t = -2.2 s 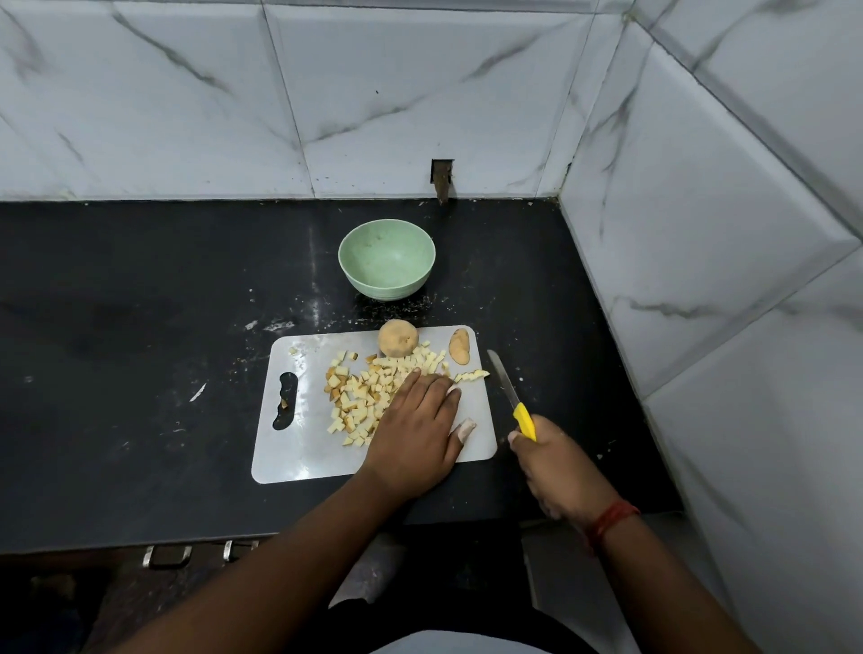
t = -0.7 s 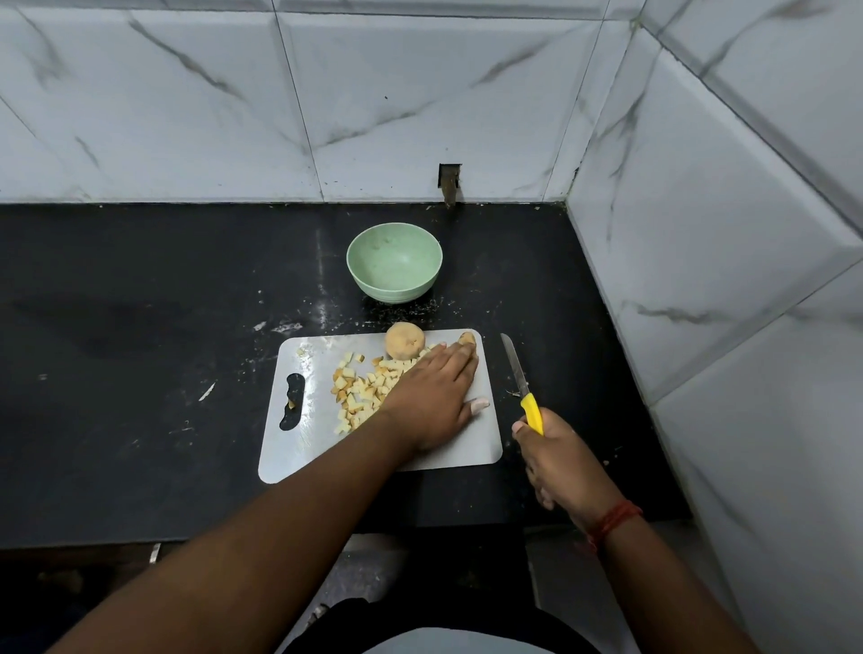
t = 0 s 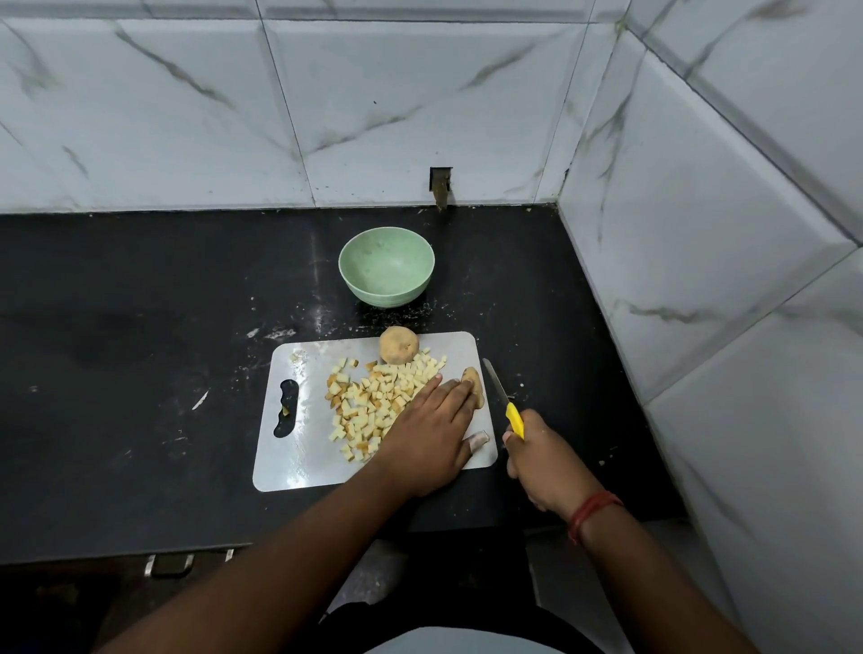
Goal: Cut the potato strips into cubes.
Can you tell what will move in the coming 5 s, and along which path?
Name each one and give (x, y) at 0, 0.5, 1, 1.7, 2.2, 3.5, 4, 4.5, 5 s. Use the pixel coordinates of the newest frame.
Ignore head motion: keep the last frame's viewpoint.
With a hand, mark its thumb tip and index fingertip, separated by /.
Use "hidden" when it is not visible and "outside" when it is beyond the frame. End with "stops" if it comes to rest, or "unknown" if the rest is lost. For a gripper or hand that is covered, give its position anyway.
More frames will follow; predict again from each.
yellow-handled knife: (507, 403) (491, 398) (484, 397) (497, 427) (510, 449) (480, 394) (480, 393) (480, 394) (489, 427)
right hand: (508, 426)/(510, 435) (498, 421)/(499, 420) (501, 444)/(494, 431) (506, 466)/(505, 474) (518, 490)/(516, 492) (490, 437)/(492, 446) (494, 442)/(481, 435) (493, 442)/(479, 441) (498, 466)/(496, 471)

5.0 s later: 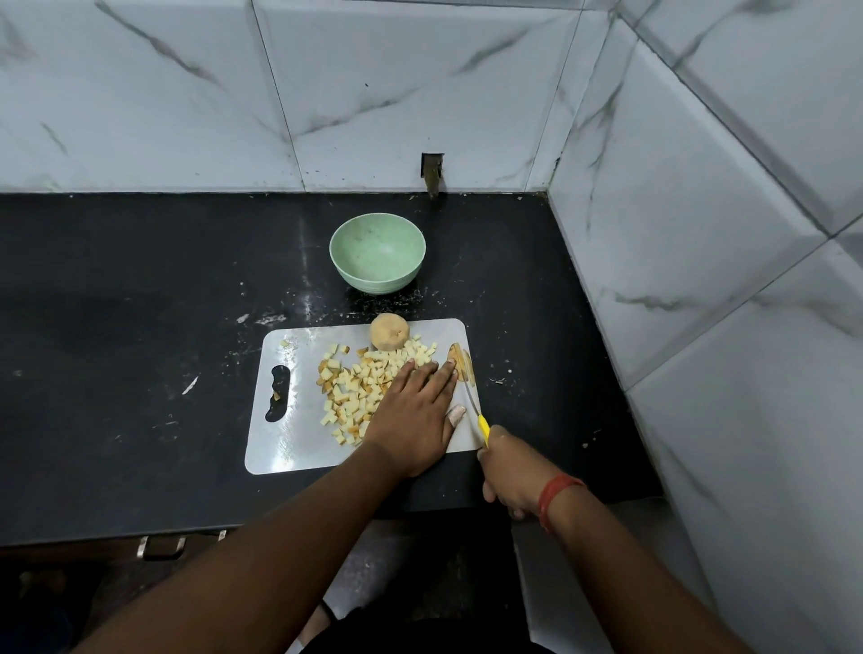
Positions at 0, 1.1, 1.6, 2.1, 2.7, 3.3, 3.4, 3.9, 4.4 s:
yellow-handled knife: (477, 411) (482, 409) (483, 402) (482, 388) (484, 392) (485, 394) (485, 395) (477, 390) (472, 391)
right hand: (485, 449)/(484, 453) (487, 445)/(489, 450) (485, 433)/(481, 442) (493, 423)/(492, 423) (493, 423)/(493, 429) (493, 423)/(494, 427) (492, 423)/(493, 427) (489, 422)/(488, 424) (476, 409)/(465, 444)

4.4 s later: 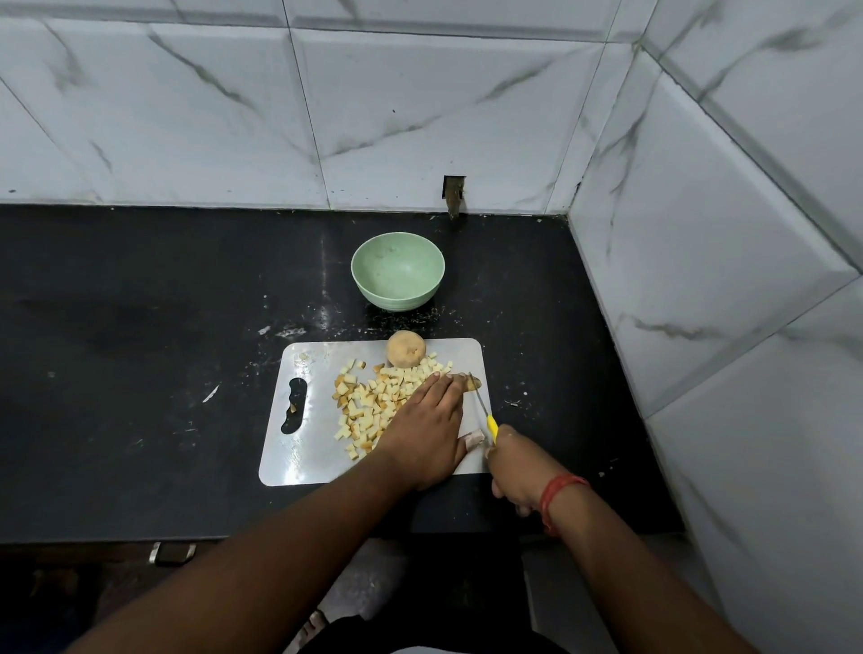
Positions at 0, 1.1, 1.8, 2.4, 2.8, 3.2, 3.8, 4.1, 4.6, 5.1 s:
yellow-handled knife: (487, 413) (489, 413) (481, 416) (489, 423) (476, 411) (475, 416) (487, 425) (473, 411) (472, 418) (471, 425)
left hand: (477, 434)/(459, 384) (470, 429)/(458, 379) (475, 430)/(455, 381) (466, 430)/(456, 381) stops
right hand: (489, 431)/(477, 466) (500, 453)/(499, 452) (488, 453)/(485, 450) (498, 458)/(496, 461) (479, 446)/(482, 454) (471, 418)/(471, 447) (495, 457)/(492, 461) (487, 450)/(485, 447) unknown

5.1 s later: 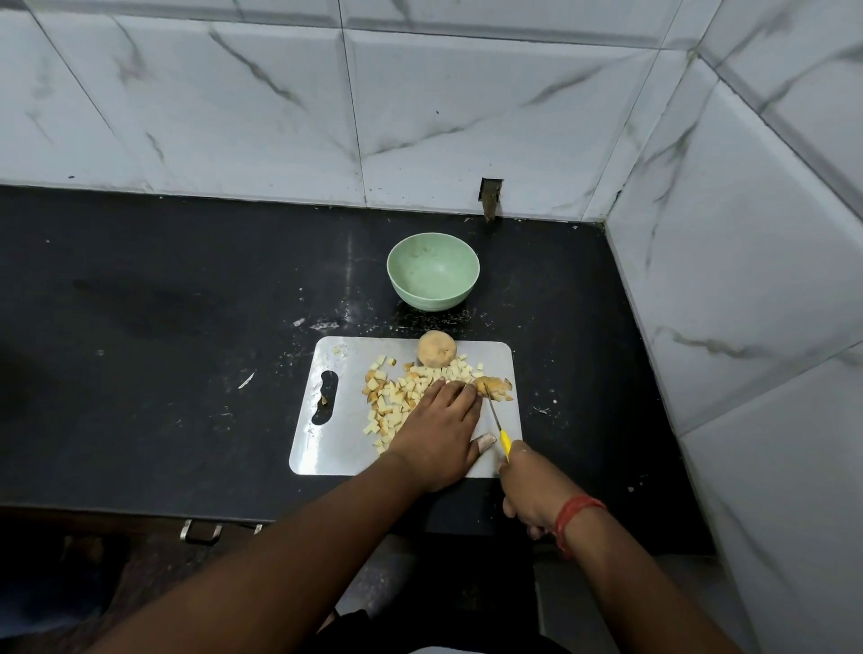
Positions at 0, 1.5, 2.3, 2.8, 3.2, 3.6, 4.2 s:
right hand: (510, 456)/(504, 461) (515, 462)/(519, 460) (510, 445)/(518, 451) (513, 455)/(516, 454) (507, 463)/(510, 471) (506, 467)/(508, 471) (517, 472)/(520, 479)

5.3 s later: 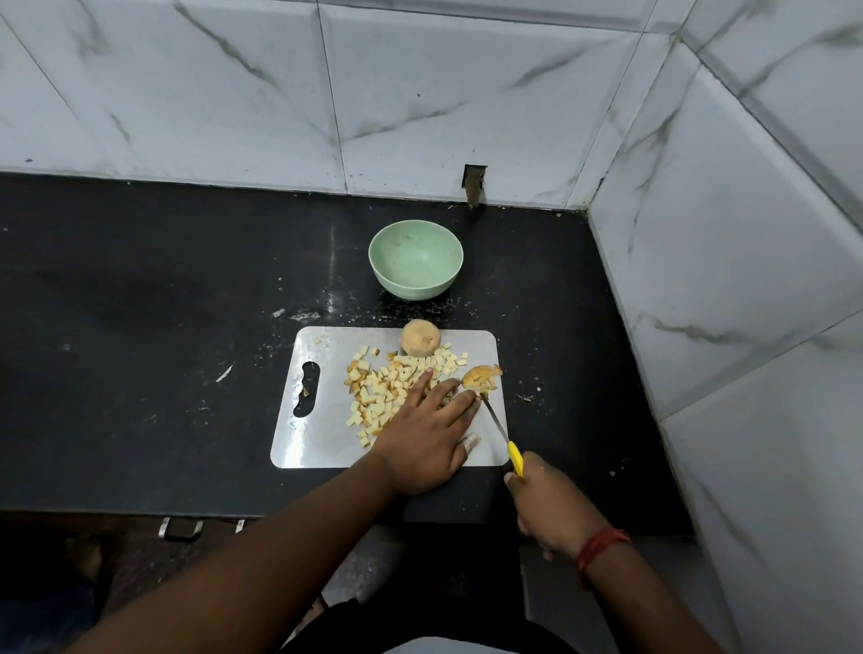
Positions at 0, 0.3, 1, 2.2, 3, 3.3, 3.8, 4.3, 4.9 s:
yellow-handled knife: (506, 437) (503, 437) (526, 428) (538, 409) (485, 336) (474, 343) (450, 345) (445, 346) (439, 336)
potato slice with skin: (481, 378) (481, 378) (481, 378) hidden (465, 375) (461, 375) hidden hidden hidden
pile of diced potato: (387, 386) (387, 386) (387, 386) (387, 386) (417, 393) (415, 393) (399, 395) stops
left hand: (474, 435)/(474, 399) (475, 436)/(474, 399) (472, 424)/(462, 386) (487, 402)/(479, 367) (391, 391)/(372, 352) (386, 388)/(369, 349) (370, 385)/(364, 347) (373, 385)/(357, 352) (372, 366)/(354, 336)
right hand: (508, 469)/(515, 480) (509, 471)/(513, 476) (520, 457)/(519, 468) (532, 442)/(527, 453) (485, 371)/(483, 348) (478, 377)/(474, 349) (447, 375)/(451, 352) (444, 377)/(446, 350) (445, 362)/(439, 343)

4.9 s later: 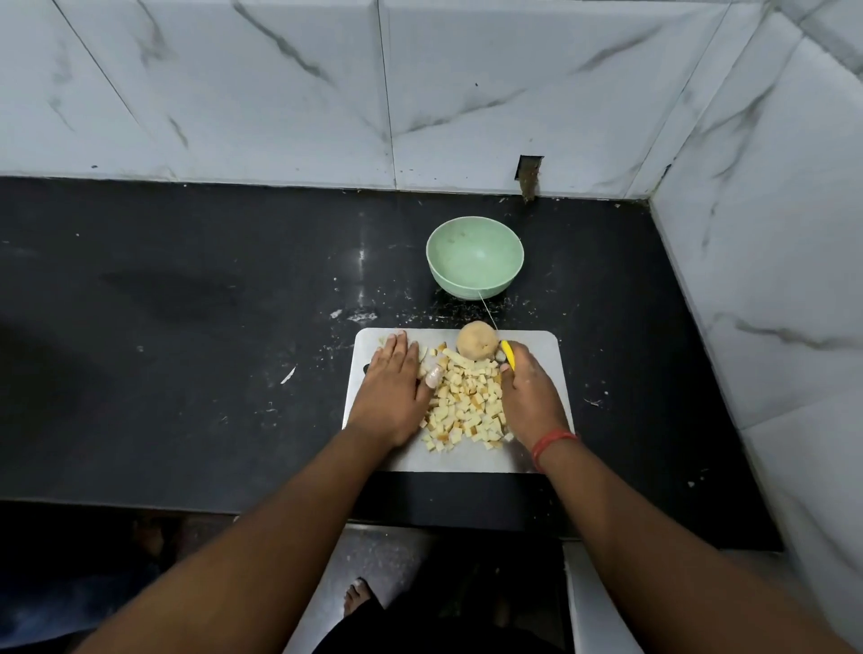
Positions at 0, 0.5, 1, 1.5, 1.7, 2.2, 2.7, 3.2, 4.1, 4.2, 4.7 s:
yellow-handled knife: (500, 337) (489, 346) (484, 345) (498, 330) (511, 328) (496, 338) (505, 340) (492, 336) (512, 325) (520, 328) (515, 338)
round potato piece: (477, 340) (477, 340) (477, 340) (477, 340) (477, 340) (477, 340) (477, 340) (477, 340) (455, 341) (455, 340) (466, 322)
pile of diced potato: (467, 399) (451, 398) (447, 399) (440, 385) (440, 381) (442, 386) (441, 379) (435, 374) (450, 410) stops
left hand: (434, 369)/(412, 337) (427, 368)/(412, 335) (435, 373)/(422, 340) (485, 478)/(503, 444) (483, 478)/(500, 436) (468, 491)/(491, 460) (451, 459)/(476, 426) (467, 437)/(471, 399) (454, 347)/(452, 306) (459, 353)/(450, 308) (491, 333)/(455, 292)
right hand: (508, 365)/(501, 344) (493, 373)/(494, 350) (483, 373)/(488, 350) (497, 358)/(486, 351) (508, 355)/(495, 350) (492, 367)/(482, 351) (496, 371)/(488, 351) (484, 368)/(473, 350) (496, 351)/(489, 347) (501, 352)/(493, 350) (492, 366)/(486, 359)

